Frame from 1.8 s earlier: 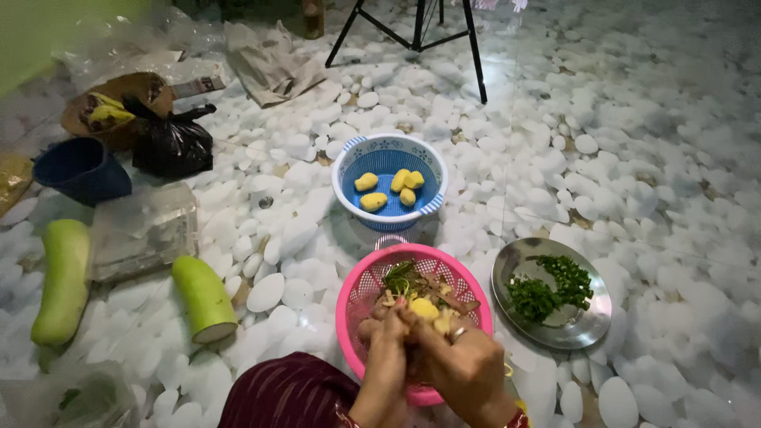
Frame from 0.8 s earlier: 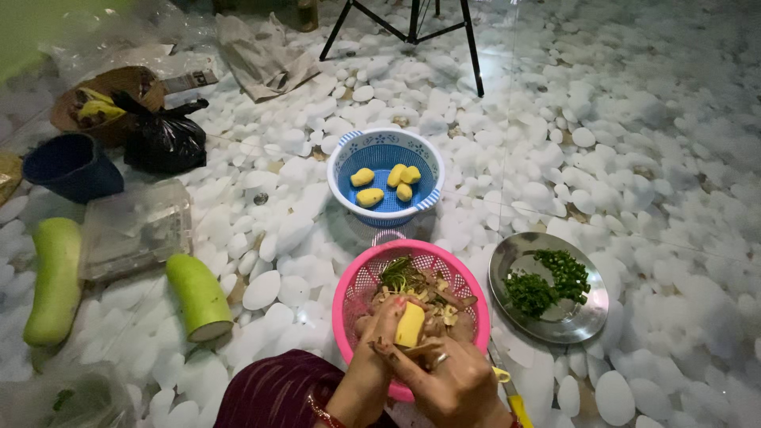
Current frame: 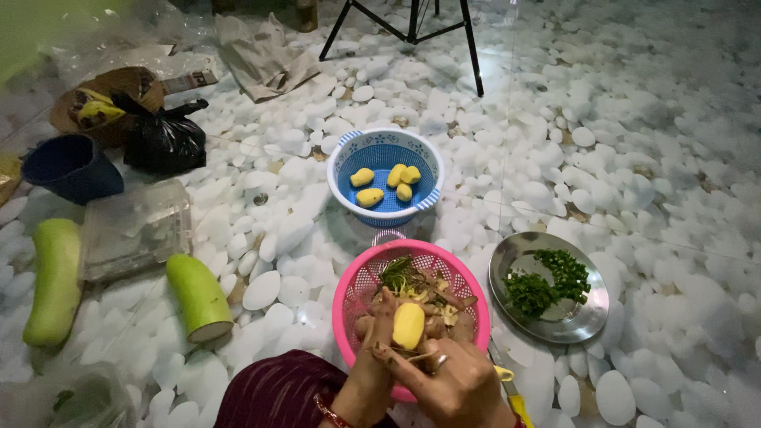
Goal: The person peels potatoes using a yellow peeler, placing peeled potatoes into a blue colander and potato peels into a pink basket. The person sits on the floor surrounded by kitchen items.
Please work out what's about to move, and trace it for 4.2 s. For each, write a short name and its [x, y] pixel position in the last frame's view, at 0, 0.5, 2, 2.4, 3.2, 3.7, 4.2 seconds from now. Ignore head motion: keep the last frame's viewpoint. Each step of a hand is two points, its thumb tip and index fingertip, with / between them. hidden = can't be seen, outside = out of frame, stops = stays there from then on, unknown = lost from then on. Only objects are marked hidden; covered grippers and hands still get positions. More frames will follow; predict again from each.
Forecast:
oval potato: [409, 325] [399, 339] [398, 335] [401, 338] [405, 335] [393, 321] [399, 329]
yellow peeler: [472, 366] [445, 331] hidden hidden [476, 357] hidden hidden
left hand: [387, 299]/[426, 308] [388, 308]/[417, 309] [382, 308]/[412, 308] [386, 308]/[411, 310] [390, 312]/[420, 320] [381, 299]/[407, 309] [388, 305]/[404, 305]
right hand: [409, 362]/[380, 344] [398, 363]/[408, 311] [415, 350]/[421, 300] [407, 356]/[412, 307] [419, 349]/[405, 326] [410, 350]/[411, 305] [407, 346]/[416, 292]

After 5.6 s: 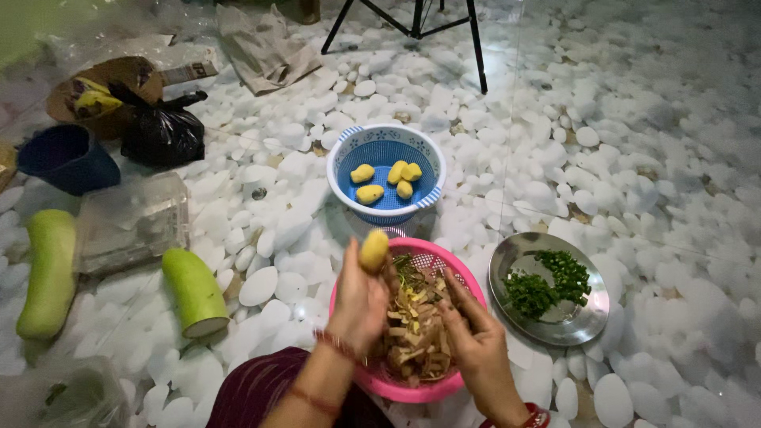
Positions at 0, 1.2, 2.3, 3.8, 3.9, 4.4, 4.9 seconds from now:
oval potato: [373, 250] [367, 182] stops
left hand: [349, 241]/[379, 243] [372, 288]/[394, 293] [385, 303]/[417, 296] [375, 299]/[410, 296] [379, 306]/[410, 301] [380, 288]/[416, 295] [380, 294]/[420, 299]
right hand: [443, 310]/[447, 273] [416, 327]/[421, 285] [388, 364]/[411, 288] [387, 362]/[393, 314] [387, 360]/[403, 294] [395, 359]/[380, 333] [402, 353]/[388, 325]

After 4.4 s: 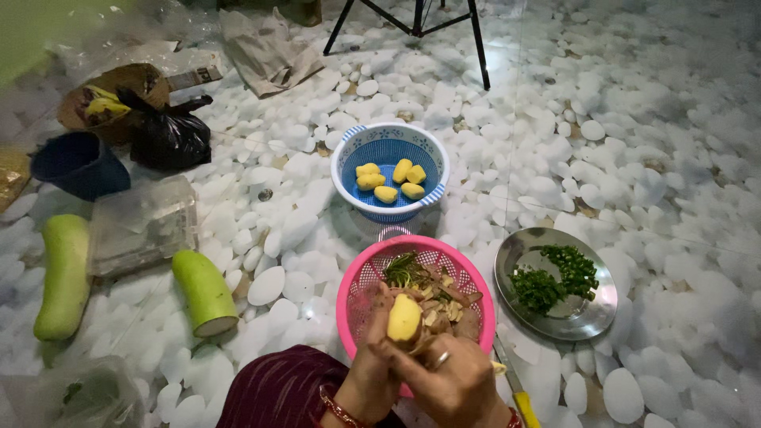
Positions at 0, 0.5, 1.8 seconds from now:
right hand: [401, 357]/[385, 331] [407, 351]/[393, 323] [398, 353]/[405, 293]

